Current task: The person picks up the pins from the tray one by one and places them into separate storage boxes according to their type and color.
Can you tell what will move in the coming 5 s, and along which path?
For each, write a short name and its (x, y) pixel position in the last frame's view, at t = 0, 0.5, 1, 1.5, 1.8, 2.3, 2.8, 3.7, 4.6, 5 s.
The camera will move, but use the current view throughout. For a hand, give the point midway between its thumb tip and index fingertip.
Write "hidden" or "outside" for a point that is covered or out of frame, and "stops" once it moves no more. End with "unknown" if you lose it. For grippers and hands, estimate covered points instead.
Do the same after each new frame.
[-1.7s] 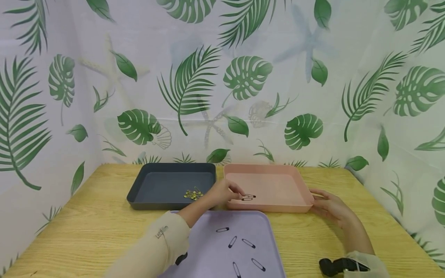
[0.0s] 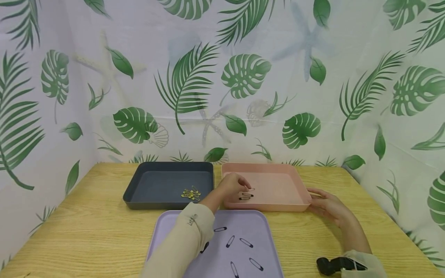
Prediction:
black safety pin: (250, 189) (244, 197) stops
left hand: (253, 185) (252, 183) (251, 182) (243, 184) (239, 192) (230, 211) (226, 220) stops

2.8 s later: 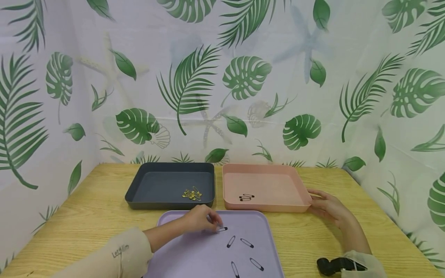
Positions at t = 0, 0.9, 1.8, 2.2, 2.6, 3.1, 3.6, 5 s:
black safety pin: (222, 229) (222, 229) (222, 230) (221, 232) (223, 231) (232, 215) (248, 196) (248, 186)
left hand: (227, 220) (226, 221) (226, 222) (226, 222) (228, 222) (237, 208) (248, 195) (252, 182)

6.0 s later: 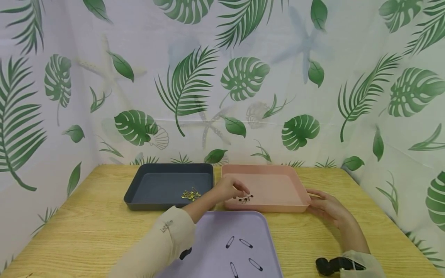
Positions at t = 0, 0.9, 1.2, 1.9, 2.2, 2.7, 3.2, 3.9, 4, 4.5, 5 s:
black safety pin: (229, 242) (229, 242) (229, 242) (230, 236) (230, 236) (233, 231) (237, 222) (243, 206) (245, 203) (246, 193) (249, 190)
left hand: (252, 189) (236, 218) (234, 229) (234, 227) (233, 227) (236, 222) (240, 214) (245, 200) (245, 197) (249, 188) (251, 185)

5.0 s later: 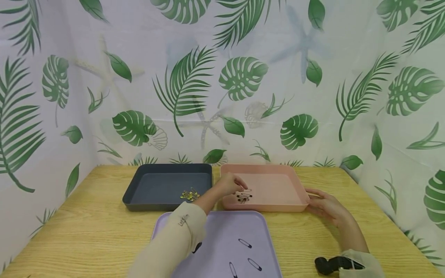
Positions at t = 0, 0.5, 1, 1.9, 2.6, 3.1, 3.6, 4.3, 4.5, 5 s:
black safety pin: (245, 243) (245, 243) (245, 243) (245, 243) (245, 243) (246, 243) (246, 243) (248, 226) (249, 219) (244, 204)
left hand: (250, 185) (249, 185) (250, 185) (254, 200) (250, 225) (250, 232) (249, 232) (250, 217) (250, 212) (247, 198)

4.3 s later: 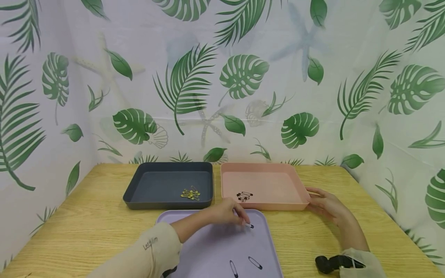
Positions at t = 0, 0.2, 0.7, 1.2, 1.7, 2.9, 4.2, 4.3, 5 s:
black safety pin: (249, 225) (249, 217) (245, 203) (246, 192) (249, 187) hidden hidden hidden hidden
left hand: (250, 216) (251, 210) (247, 197) (249, 187) (253, 183) (251, 184) (262, 229) (263, 235) (259, 250)

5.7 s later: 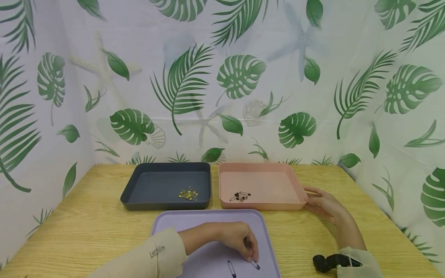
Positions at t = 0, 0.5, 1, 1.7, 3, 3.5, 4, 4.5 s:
black safety pin: (254, 263) (255, 264) (254, 258) (254, 232) (245, 189) hidden hidden hidden
left hand: (257, 249) (257, 250) (256, 244) (256, 221) (248, 184) (249, 183) (248, 184) (247, 193)

